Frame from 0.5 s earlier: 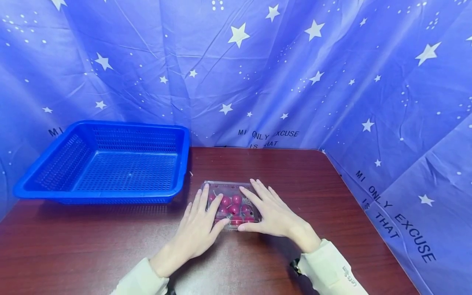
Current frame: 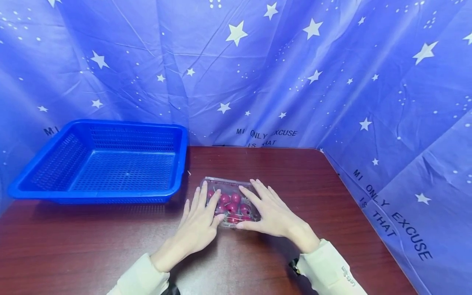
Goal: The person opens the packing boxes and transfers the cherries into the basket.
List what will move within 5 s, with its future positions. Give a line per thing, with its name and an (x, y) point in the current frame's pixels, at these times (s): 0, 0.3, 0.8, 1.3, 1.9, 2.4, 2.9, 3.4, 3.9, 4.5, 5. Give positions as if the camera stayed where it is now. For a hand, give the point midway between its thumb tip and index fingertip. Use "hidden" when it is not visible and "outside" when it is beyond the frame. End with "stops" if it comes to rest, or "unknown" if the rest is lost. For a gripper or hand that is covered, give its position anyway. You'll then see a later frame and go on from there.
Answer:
left hand: (227, 203) (227, 201) (229, 196) (230, 194) (232, 190) (232, 186) (230, 185) (227, 185) (231, 183) (234, 179) (234, 178)
right hand: (246, 206) (247, 207) (245, 207) (245, 211) (245, 211) (244, 211) (248, 195) (248, 187) (252, 190) (253, 193) (249, 192)

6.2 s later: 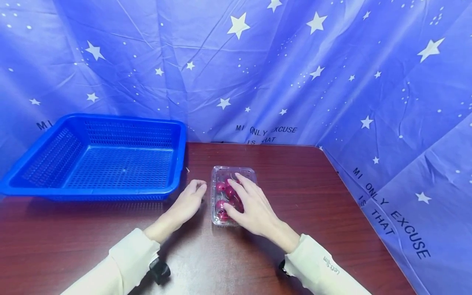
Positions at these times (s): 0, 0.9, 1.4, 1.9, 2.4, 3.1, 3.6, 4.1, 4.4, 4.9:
left hand: (211, 185) (218, 208) (218, 209) (218, 210) (218, 208) (218, 211) (221, 209) (223, 214) stops
right hand: (233, 194) (226, 205) (225, 206) (219, 210) (218, 210) (220, 212) (223, 209) stops

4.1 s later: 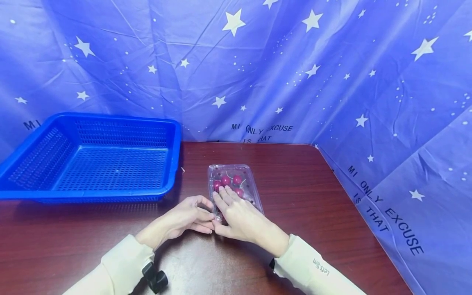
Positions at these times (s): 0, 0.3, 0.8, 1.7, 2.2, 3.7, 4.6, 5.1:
right hand: (220, 209) (220, 209) (219, 207) (220, 203) (219, 204) (218, 207) (225, 198) (229, 195)

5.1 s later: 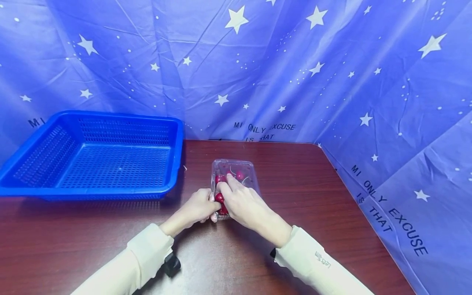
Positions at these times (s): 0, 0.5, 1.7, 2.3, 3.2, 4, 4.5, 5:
right hand: (231, 194) (231, 192) (250, 171) (277, 159) (304, 175) (302, 192) (299, 195) (295, 197)

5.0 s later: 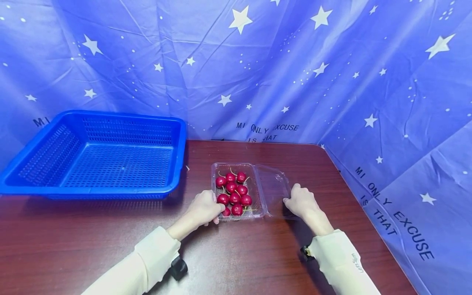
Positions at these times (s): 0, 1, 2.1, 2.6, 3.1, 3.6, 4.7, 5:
left hand: (224, 210) (225, 210) (225, 209) (225, 209) (225, 209) (225, 207) (223, 187) (228, 186)
right hand: (297, 198) (290, 187) (264, 186) (262, 191) stops

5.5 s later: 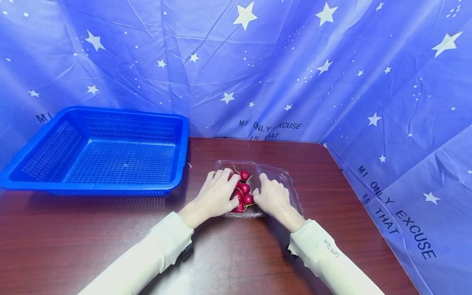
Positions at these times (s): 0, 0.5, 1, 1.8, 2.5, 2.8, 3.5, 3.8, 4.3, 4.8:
handful of red cherries: (233, 184) (234, 184) (234, 185) (234, 185) (234, 182) (234, 182) (235, 182) (235, 181) (233, 178) (231, 167)
left hand: (242, 187) (249, 189) (250, 191) (249, 191) (252, 194) (249, 194) (249, 192) (250, 190) (250, 183) (247, 168)

